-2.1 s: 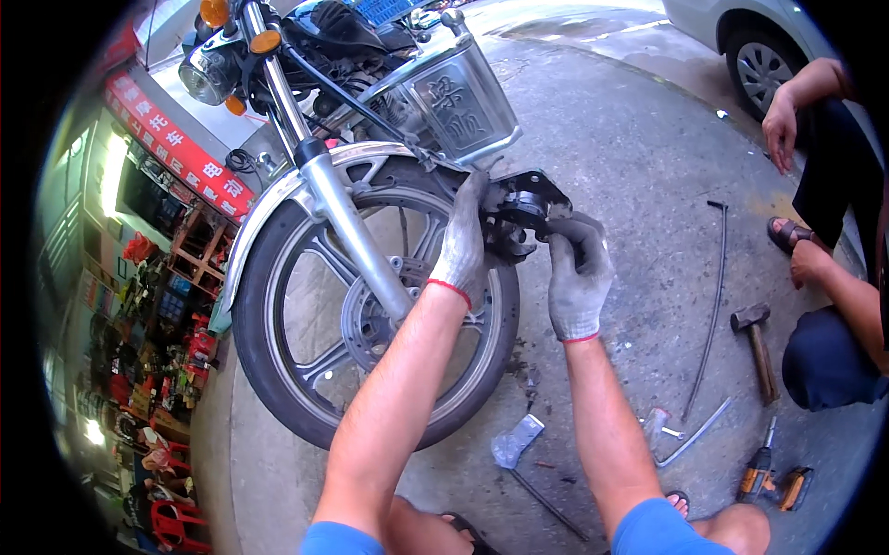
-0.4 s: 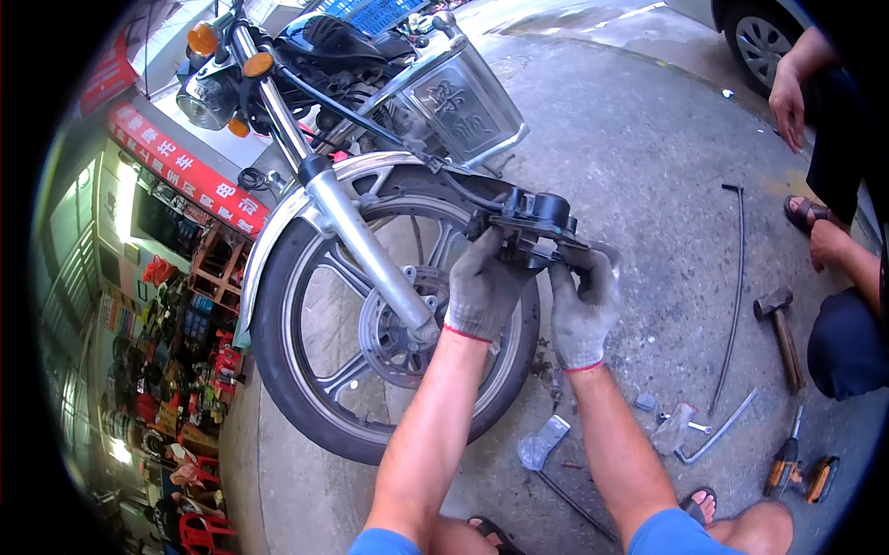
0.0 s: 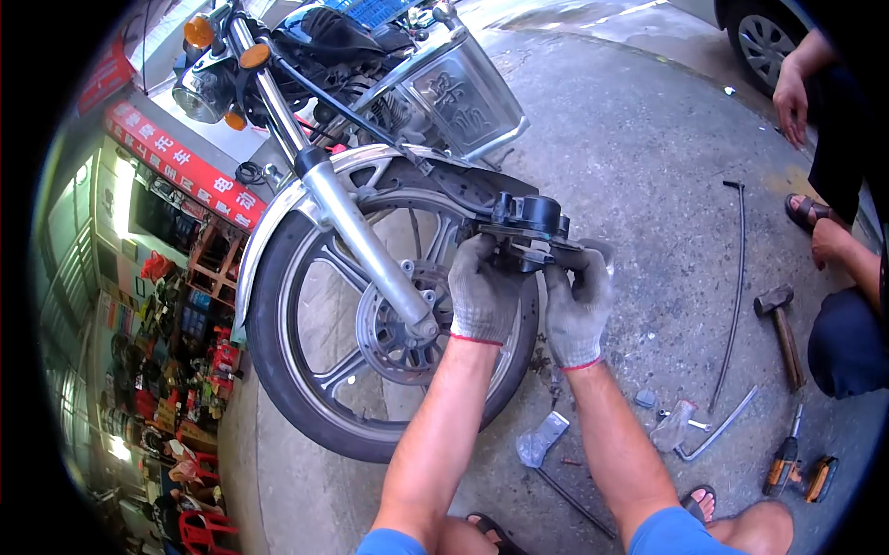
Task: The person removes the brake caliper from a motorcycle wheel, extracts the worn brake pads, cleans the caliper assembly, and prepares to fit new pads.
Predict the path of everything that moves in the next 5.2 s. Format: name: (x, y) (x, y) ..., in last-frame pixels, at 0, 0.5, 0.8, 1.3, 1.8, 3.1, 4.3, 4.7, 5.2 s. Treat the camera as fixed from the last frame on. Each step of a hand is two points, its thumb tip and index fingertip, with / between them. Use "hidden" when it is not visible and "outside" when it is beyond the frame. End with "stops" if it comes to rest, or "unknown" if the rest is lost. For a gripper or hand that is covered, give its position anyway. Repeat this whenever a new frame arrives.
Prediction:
black brake caliper: (528, 230) (524, 234) (524, 239) (513, 232) (512, 230) (505, 237) (512, 246) (509, 252) (514, 246)
left hand: (482, 239)/(497, 221) (489, 238)/(500, 218) (501, 237)/(502, 209) (506, 251)/(507, 210) (500, 249)/(497, 211) (497, 254)/(493, 216) (480, 248)/(486, 218) (470, 259)/(485, 226) (478, 235)/(503, 222)
right hand: (554, 268)/(559, 261) (553, 271)/(561, 259) (559, 280)/(564, 259) (521, 262)/(523, 241) (517, 254)/(523, 236) (518, 256)/(520, 242) (548, 285)/(553, 260) (550, 296)/(548, 279) (550, 290)/(545, 270)

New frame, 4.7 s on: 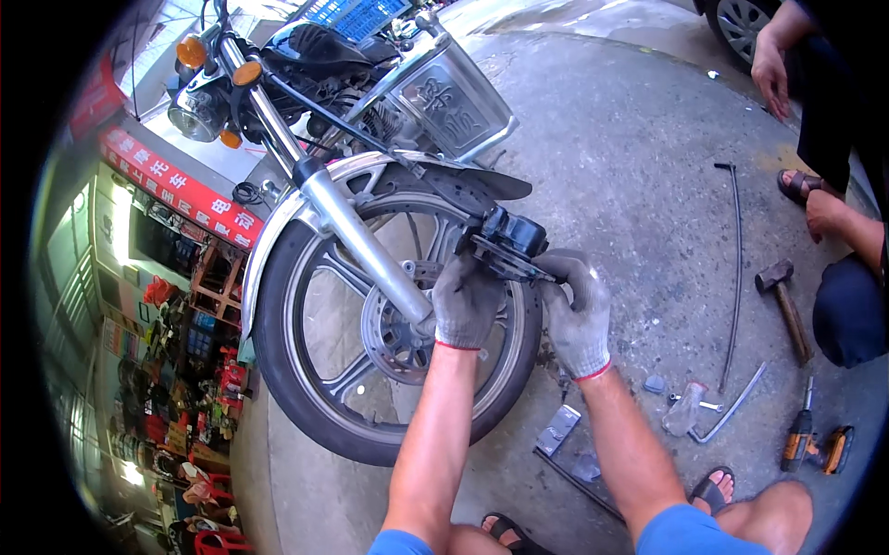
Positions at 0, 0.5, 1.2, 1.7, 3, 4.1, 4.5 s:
black brake caliper: (506, 243) (510, 237) (508, 246) (494, 240) (492, 248) (484, 255) (478, 246)
small brake pad: (654, 384) (657, 383) (659, 381) (654, 387) (512, 278) (493, 294) (494, 289)
left hand: (468, 253)/(481, 220) (474, 230)/(498, 216) (464, 231)/(495, 213) (462, 237)/(484, 219) (454, 271)/(469, 255) (471, 293)/(463, 282) (471, 296)/(470, 287)
right hand: (549, 283)/(545, 266) (548, 277)/(542, 259) (658, 378)/(672, 358) (660, 387)/(665, 372) (502, 297)/(508, 266) (496, 308)/(497, 272) (495, 305)/(501, 273)

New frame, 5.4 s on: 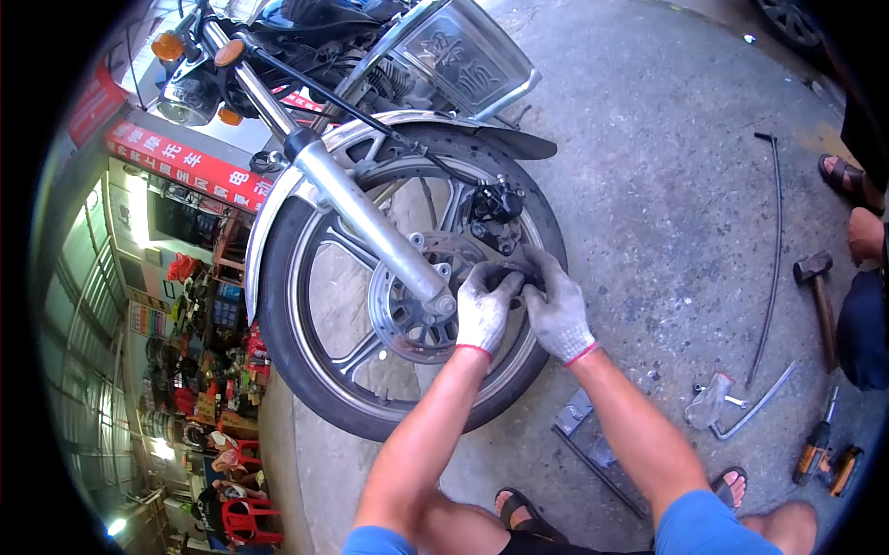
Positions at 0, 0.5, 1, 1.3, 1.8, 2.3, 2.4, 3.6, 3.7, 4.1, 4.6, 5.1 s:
small brake pad: (513, 273) (510, 303) (504, 309) (510, 307) (514, 298) (528, 293) (528, 294) (527, 300) (527, 299) (526, 309) stops
left hand: (518, 275)/(513, 266) (514, 312)/(509, 298) (514, 317)/(508, 305) (516, 317)/(507, 291) (520, 306)/(512, 285) (513, 294)/(515, 284) (515, 296)/(516, 287) (516, 300)/(516, 292) (514, 299)/(516, 293) (510, 301)/(525, 298) (524, 323)/(526, 296) (531, 328)/(529, 303)
right hand: (538, 285)/(533, 250) (531, 304)/(525, 295) (529, 309)/(524, 301) (536, 310)/(531, 304) (533, 311)/(531, 301) (545, 296)/(544, 285) (545, 297)/(544, 286) (542, 302)/(542, 292) (542, 302)/(542, 292) (544, 313)/(540, 303) stops

